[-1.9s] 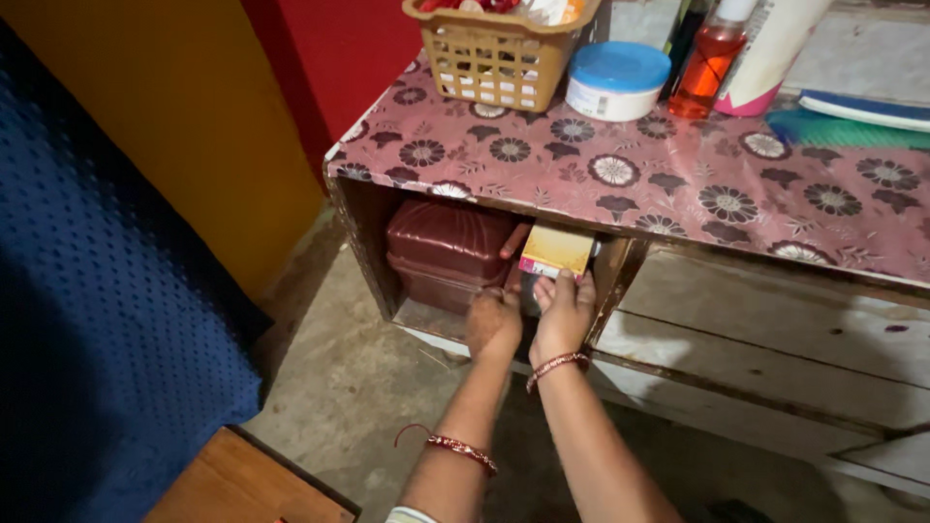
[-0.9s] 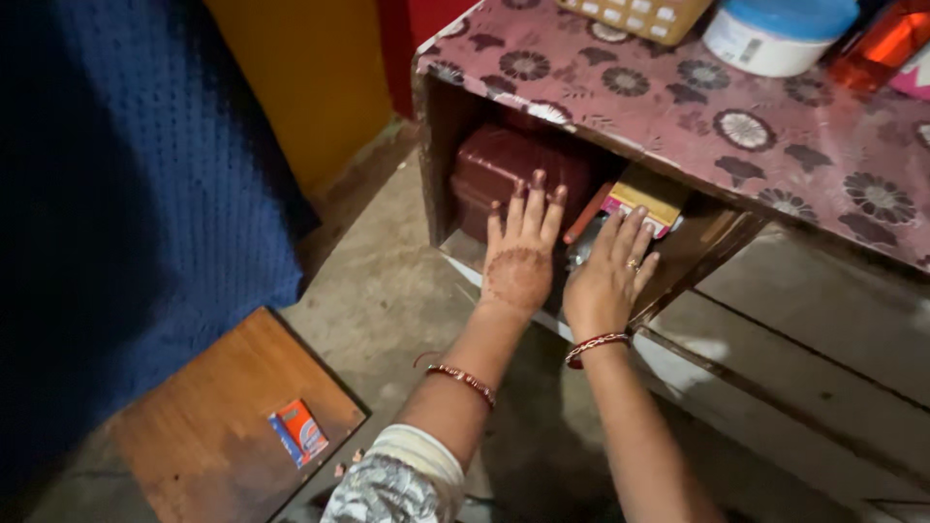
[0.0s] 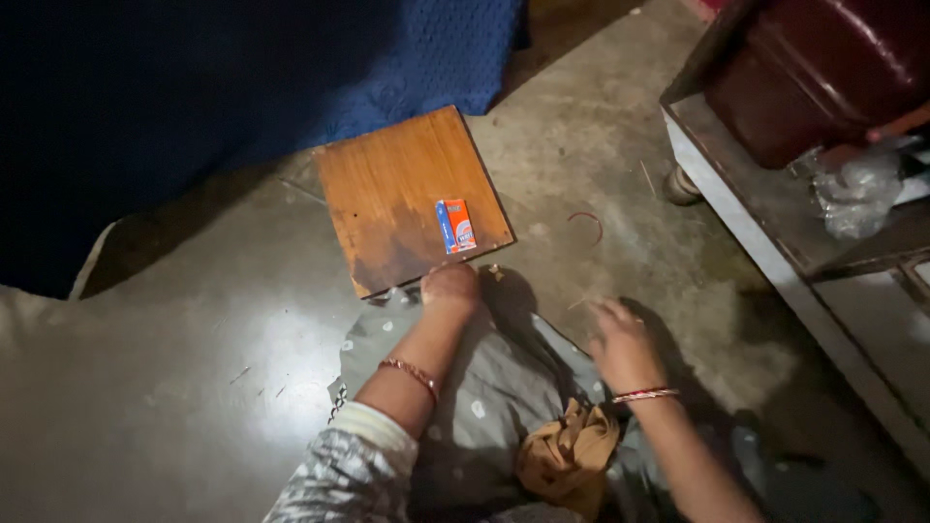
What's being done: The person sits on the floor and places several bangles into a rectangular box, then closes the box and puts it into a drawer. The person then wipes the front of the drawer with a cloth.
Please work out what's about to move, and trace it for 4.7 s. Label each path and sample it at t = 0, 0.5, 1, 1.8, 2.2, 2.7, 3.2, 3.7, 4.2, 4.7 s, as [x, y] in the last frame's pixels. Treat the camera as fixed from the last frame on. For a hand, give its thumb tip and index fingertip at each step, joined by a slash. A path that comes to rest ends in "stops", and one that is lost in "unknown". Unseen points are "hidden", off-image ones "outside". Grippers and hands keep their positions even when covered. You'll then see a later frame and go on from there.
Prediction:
small pink and gold clips: [494, 272] hidden hidden [635, 335] [719, 430] [669, 385] [698, 426] [775, 372] hidden hidden
white drawer: [886, 341] [886, 341] [886, 341] [886, 341] [886, 341] [886, 341] [874, 379] [908, 420] outside outside
left hand: [470, 282]/[465, 279] [488, 269]/[482, 257] [495, 263]/[494, 259] [599, 287]/[647, 287] [678, 327]/[752, 346] [663, 346]/[681, 350] [692, 377]/[704, 385] [748, 334]/[763, 332] [852, 318]/[892, 328] [901, 371]/[924, 380]
right hand: [595, 344]/[594, 304] [562, 339]/[565, 320] [552, 339]/[556, 321] [667, 355]/[679, 333] [684, 419]/[735, 375] [819, 391]/[880, 380] outside/[900, 385] [885, 447]/[893, 439] [882, 426]/outside [890, 426]/outside

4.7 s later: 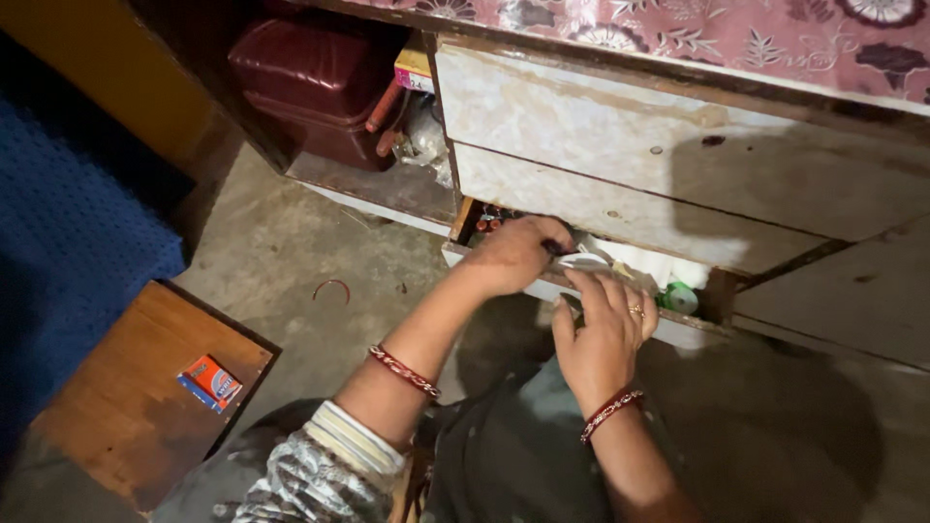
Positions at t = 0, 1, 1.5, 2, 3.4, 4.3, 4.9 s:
orange and blue packet: [209, 384] [209, 384] [209, 384] [208, 377] [313, 388] stops
tan cloth: [413, 487] [413, 487] [413, 487] [413, 487] [410, 514] [319, 458] [368, 334]
white drawer: [584, 291] [608, 258] [586, 245] stops
left hand: [548, 252]/[568, 245] [371, 373]/[383, 352] [346, 361]/[371, 358] [243, 365]/[247, 369] [236, 433]/[227, 412] [296, 430]/[309, 417] [326, 328]/[321, 279]
right hand: [559, 301]/[570, 272] [556, 249]/[561, 241] [333, 432]/[327, 357] [371, 407]/[365, 367] outside/[406, 472] [346, 463]/[348, 394] [384, 306]/[375, 286]

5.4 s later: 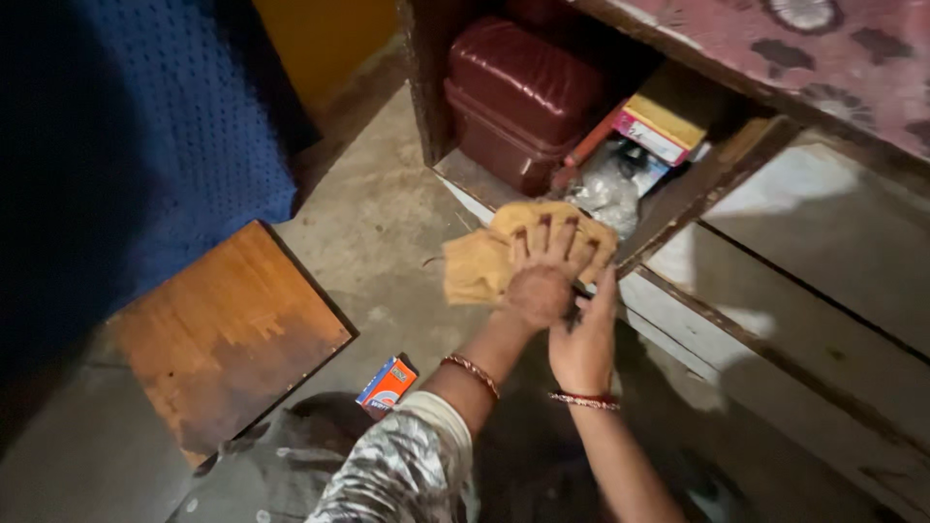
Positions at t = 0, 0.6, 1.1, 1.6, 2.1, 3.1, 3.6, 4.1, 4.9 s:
tan cloth: [516, 250] [457, 222] [459, 219] [488, 259] [693, 182] [536, 58] [407, 87] [419, 53] [434, 109]
left hand: [576, 289]/[593, 239] [490, 216]/[502, 184] [473, 213]/[486, 187] [543, 258]/[550, 241] [687, 179]/[685, 118] [514, 34]/outside [437, 73]/[391, 18] [429, 52]/outside [429, 101]/[401, 64]
right hand: [556, 312]/[611, 264] [533, 322]/[576, 266] [531, 325]/[557, 285] [563, 299]/[571, 272] [631, 303]/[652, 284] [632, 299]/[640, 277] [617, 300]/[619, 278] [585, 301]/[586, 283] [528, 296]/[560, 243]

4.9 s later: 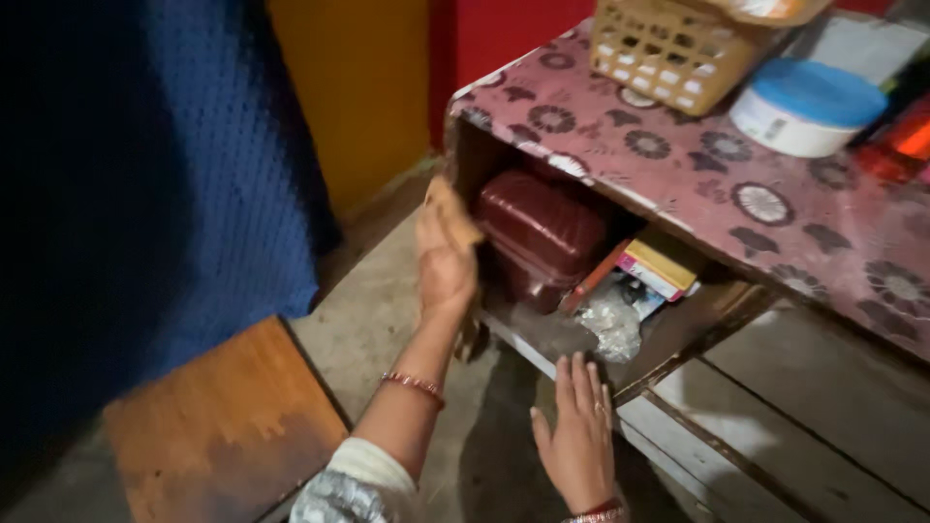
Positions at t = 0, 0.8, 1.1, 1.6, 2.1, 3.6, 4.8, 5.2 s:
tan cloth: [458, 232] [477, 304] [492, 343] [491, 344] [478, 323] [488, 329] [567, 419] [596, 421]
left hand: [455, 226]/[434, 196] [500, 315]/[490, 273] [535, 349]/[529, 313] [536, 347]/[533, 320] [492, 309]/[488, 288] [501, 342]/[503, 333] [509, 353]/[518, 306] [508, 359]/[516, 309]
right hand: [537, 410]/[567, 359] [527, 428]/[569, 362] [536, 433]/[565, 364] [529, 417]/[578, 359] [528, 380]/[538, 328] [499, 394]/[529, 321] [563, 412]/[552, 384] [623, 419]/[616, 380]

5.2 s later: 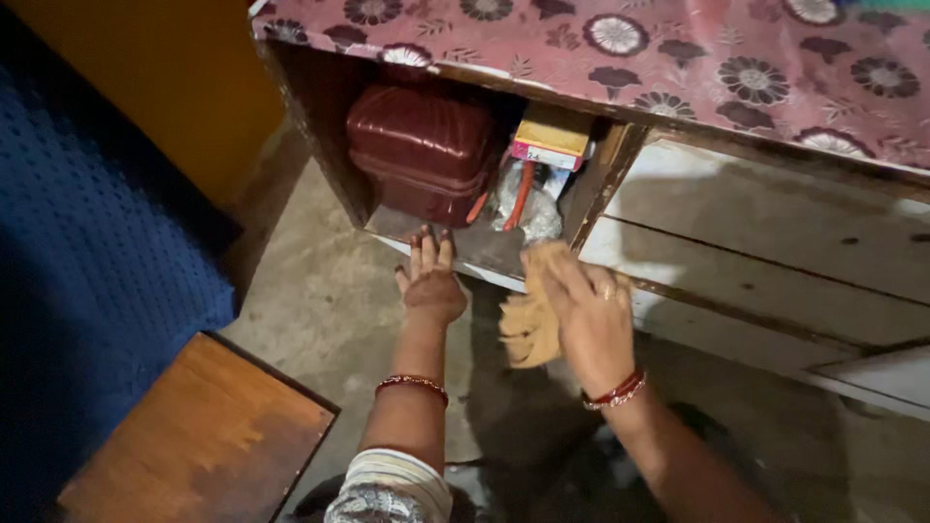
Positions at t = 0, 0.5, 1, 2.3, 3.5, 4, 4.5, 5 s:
tan cloth: [538, 308] [510, 298] [467, 304] [496, 315] [383, 258] [470, 343] [479, 429] [476, 421]
left hand: [451, 282]/[442, 232] [462, 257]/[455, 246] [470, 298]/[443, 277] [533, 290]/[526, 258] [402, 249]/[401, 223] [485, 354]/[477, 313] [342, 438]/[328, 426] outside
right hand: [561, 297]/[543, 265] [535, 290]/[518, 240] [472, 325]/[477, 272] [534, 292]/[543, 256] [498, 332]/[498, 296] [516, 341]/[506, 305] [450, 434]/[435, 427] [328, 446]/[334, 387]

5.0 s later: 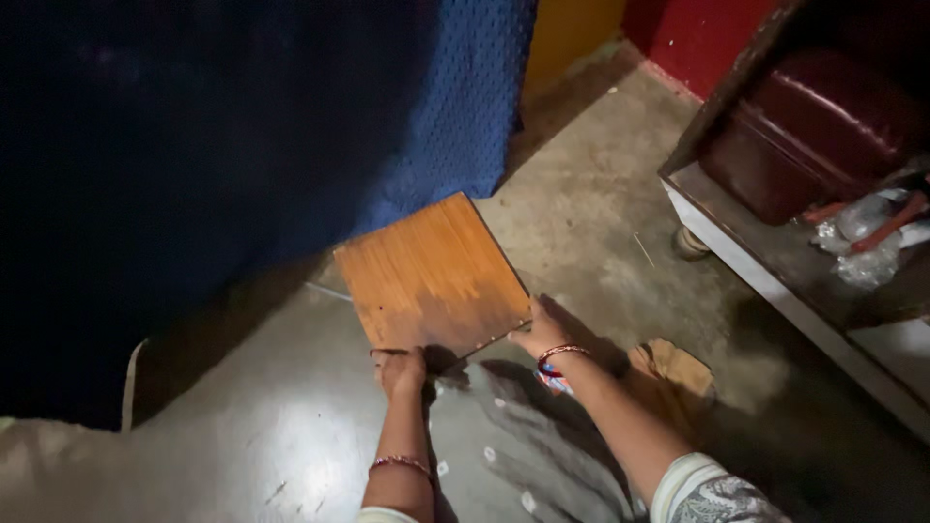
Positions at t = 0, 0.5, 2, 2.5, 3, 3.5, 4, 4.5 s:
square wooden panel: [433, 283] [440, 288] [621, 286] [621, 278] [630, 289] [656, 292] [703, 298] outside
orange and blue packet: [552, 381] [552, 381] [576, 360] [581, 354] [646, 295] [633, 277] [690, 290] outside
left hand: [417, 344]/[369, 347] [383, 335]/[395, 341] [566, 365]/[551, 336] [587, 362]/[567, 347] [585, 298]/[601, 286] [594, 284]/[606, 254] [627, 287]/[652, 254] [918, 120]/outside
right hand: [509, 335]/[532, 294] [520, 308]/[541, 283] [699, 281]/[734, 259] [698, 280]/[734, 254] [698, 285]/[733, 262] [701, 301]/[731, 277] [742, 327]/[779, 304] outside

